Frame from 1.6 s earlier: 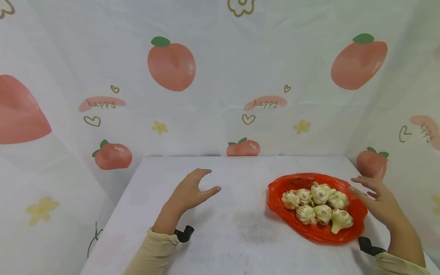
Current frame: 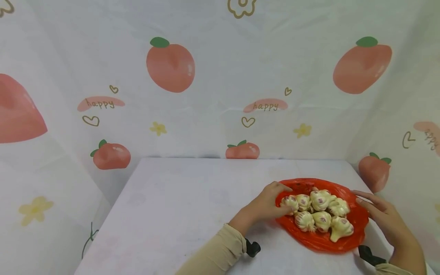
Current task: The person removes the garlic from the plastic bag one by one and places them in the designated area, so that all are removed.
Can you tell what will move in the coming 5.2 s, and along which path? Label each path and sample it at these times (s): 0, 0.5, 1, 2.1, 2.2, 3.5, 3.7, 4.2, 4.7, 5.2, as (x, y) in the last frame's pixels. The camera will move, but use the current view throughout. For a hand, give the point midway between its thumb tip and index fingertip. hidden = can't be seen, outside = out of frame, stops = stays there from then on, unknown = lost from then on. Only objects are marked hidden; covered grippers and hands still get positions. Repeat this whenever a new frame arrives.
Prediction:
garlic bulb: (290, 205) (290, 204) (289, 204) (290, 200) (290, 199) (236, 182) (234, 185) (233, 190) stops
left hand: (292, 201) (293, 202) (291, 205) (292, 201) (291, 200) (236, 182) (234, 185) (232, 191) stops

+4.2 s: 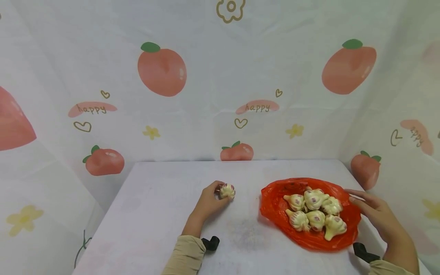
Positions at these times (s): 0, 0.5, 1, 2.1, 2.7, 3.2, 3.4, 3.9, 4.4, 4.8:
left hand: (227, 193) (227, 194) (227, 194) (236, 190) (265, 194) (291, 206) (296, 211) (298, 216) (298, 218) (299, 221)

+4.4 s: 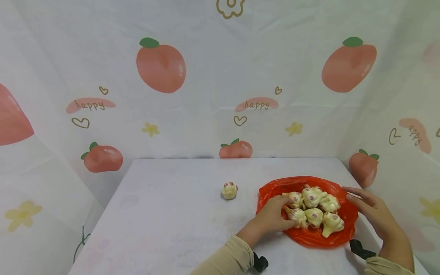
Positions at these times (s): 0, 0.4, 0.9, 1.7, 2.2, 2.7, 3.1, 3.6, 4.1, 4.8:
garlic bulb: (298, 218) (298, 217) (298, 216) (289, 200) (265, 188) (242, 183) (230, 180) (219, 179) (216, 182) (214, 187)
left hand: (296, 215) (297, 219) (297, 217) (286, 200) (261, 190) (239, 184) (225, 181) (214, 180) (212, 182) (209, 187)

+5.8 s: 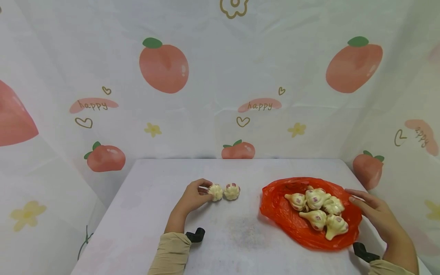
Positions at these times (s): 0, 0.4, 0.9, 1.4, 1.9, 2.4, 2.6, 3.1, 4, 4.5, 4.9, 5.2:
left hand: (211, 192) (211, 191) (211, 187) (214, 184) (215, 182) (225, 181) (231, 182) (256, 185) (295, 198) (298, 202) (299, 205) (298, 206)

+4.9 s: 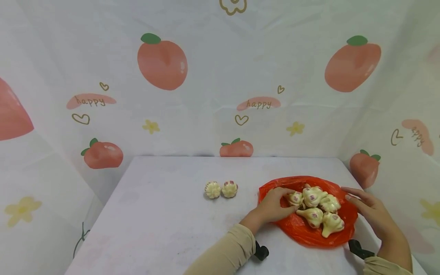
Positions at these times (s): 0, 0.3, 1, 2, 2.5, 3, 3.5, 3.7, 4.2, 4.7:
garlic bulb: (295, 199) (294, 201) (294, 203) (299, 204) (297, 206) (297, 199) (278, 192) (271, 190) (249, 183) (231, 181)
left hand: (296, 203) (295, 204) (294, 207) (300, 206) (297, 208) (297, 201) (279, 195) (271, 193) (248, 185) (231, 182)

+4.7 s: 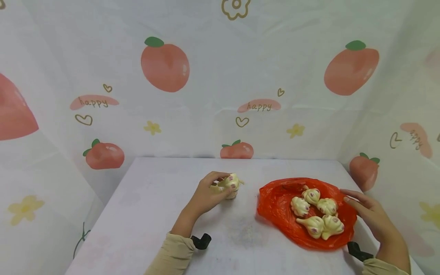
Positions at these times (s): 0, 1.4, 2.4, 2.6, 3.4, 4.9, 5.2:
garlic bulb: (232, 183) (196, 177) (196, 184) (195, 184) (194, 190) stops
left hand: (231, 183) (193, 178) (194, 184) (193, 185) (191, 190) (191, 184) (195, 182)

